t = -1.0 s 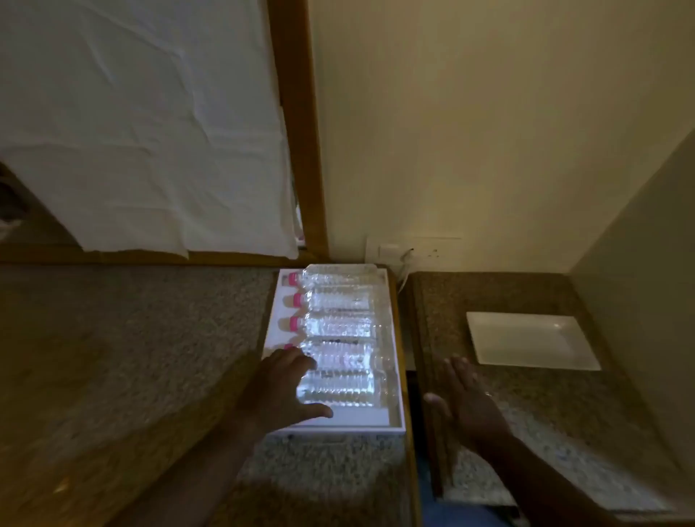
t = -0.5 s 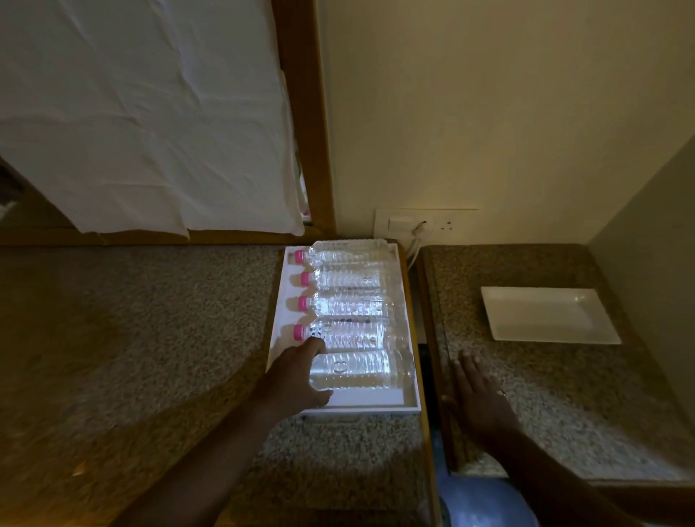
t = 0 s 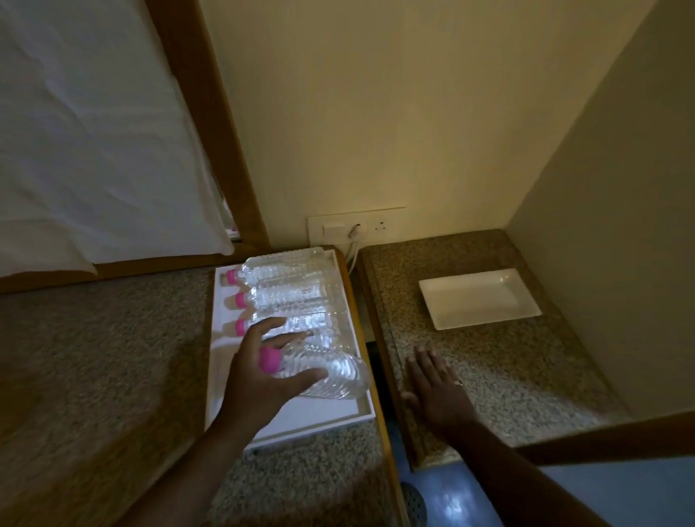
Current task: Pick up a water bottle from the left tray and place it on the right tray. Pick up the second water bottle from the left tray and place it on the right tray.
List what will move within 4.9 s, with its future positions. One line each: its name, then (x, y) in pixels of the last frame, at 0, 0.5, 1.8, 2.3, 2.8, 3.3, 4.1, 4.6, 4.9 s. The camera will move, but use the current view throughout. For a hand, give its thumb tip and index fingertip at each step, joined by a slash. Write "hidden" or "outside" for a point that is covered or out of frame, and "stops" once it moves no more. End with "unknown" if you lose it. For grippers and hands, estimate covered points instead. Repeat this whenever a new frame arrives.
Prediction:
clear water bottle with pink cap: (315, 369) (344, 343) (535, 266) stops
clear water bottle with pink cap: (313, 342) (313, 342) (313, 342) (313, 342) (295, 351) (298, 351) (436, 279) (502, 267) (504, 273)
left hand: (326, 377)/(290, 323) (364, 349)/(333, 324) (565, 278)/(530, 246) (396, 351)/(376, 309) (283, 383)/(268, 336) (302, 370)/(289, 320) (442, 290)/(426, 262) (516, 278)/(495, 247) (519, 284)/(496, 255)
right hand: (402, 386)/(412, 360) (465, 384)/(473, 364) (513, 378)/(525, 341) (450, 393)/(452, 360) (411, 400)/(422, 371) (409, 397)/(422, 375) (477, 381)/(486, 352) (488, 379)/(497, 346) (488, 378)/(497, 346)

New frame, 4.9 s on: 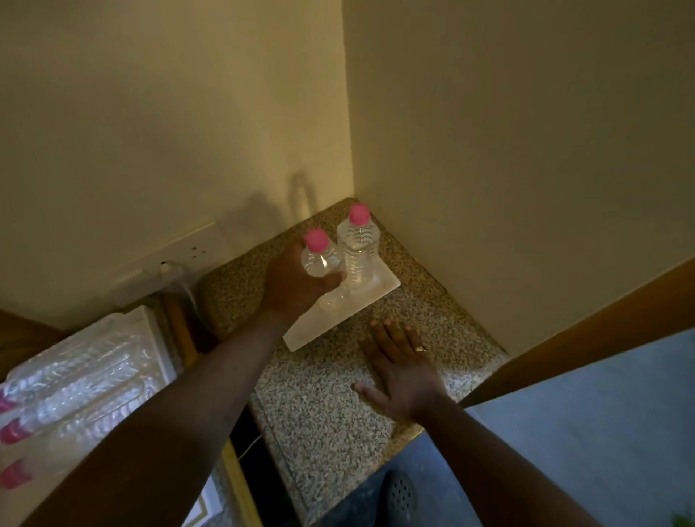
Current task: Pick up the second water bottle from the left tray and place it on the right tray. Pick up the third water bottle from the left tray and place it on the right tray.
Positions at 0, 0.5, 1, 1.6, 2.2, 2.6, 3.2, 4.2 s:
clear water bottle with pink cap: (78, 434) (78, 434) (78, 434) (91, 444) (19, 521) (48, 479) (120, 349) (290, 292)
left hand: (345, 273)/(316, 246) (346, 285)/(315, 247) (209, 420)/(167, 373) (93, 489)/(61, 447) outside/(6, 484) (89, 478)/(61, 438) (156, 332)/(117, 310) (317, 300)/(288, 269)
right hand: (357, 383)/(365, 338) (357, 383)/(364, 336) (289, 423)/(306, 381) (269, 437)/(293, 387) (271, 435)/(295, 386) (277, 431)/(295, 385) (284, 431)/(301, 375) (324, 409)/(334, 353)

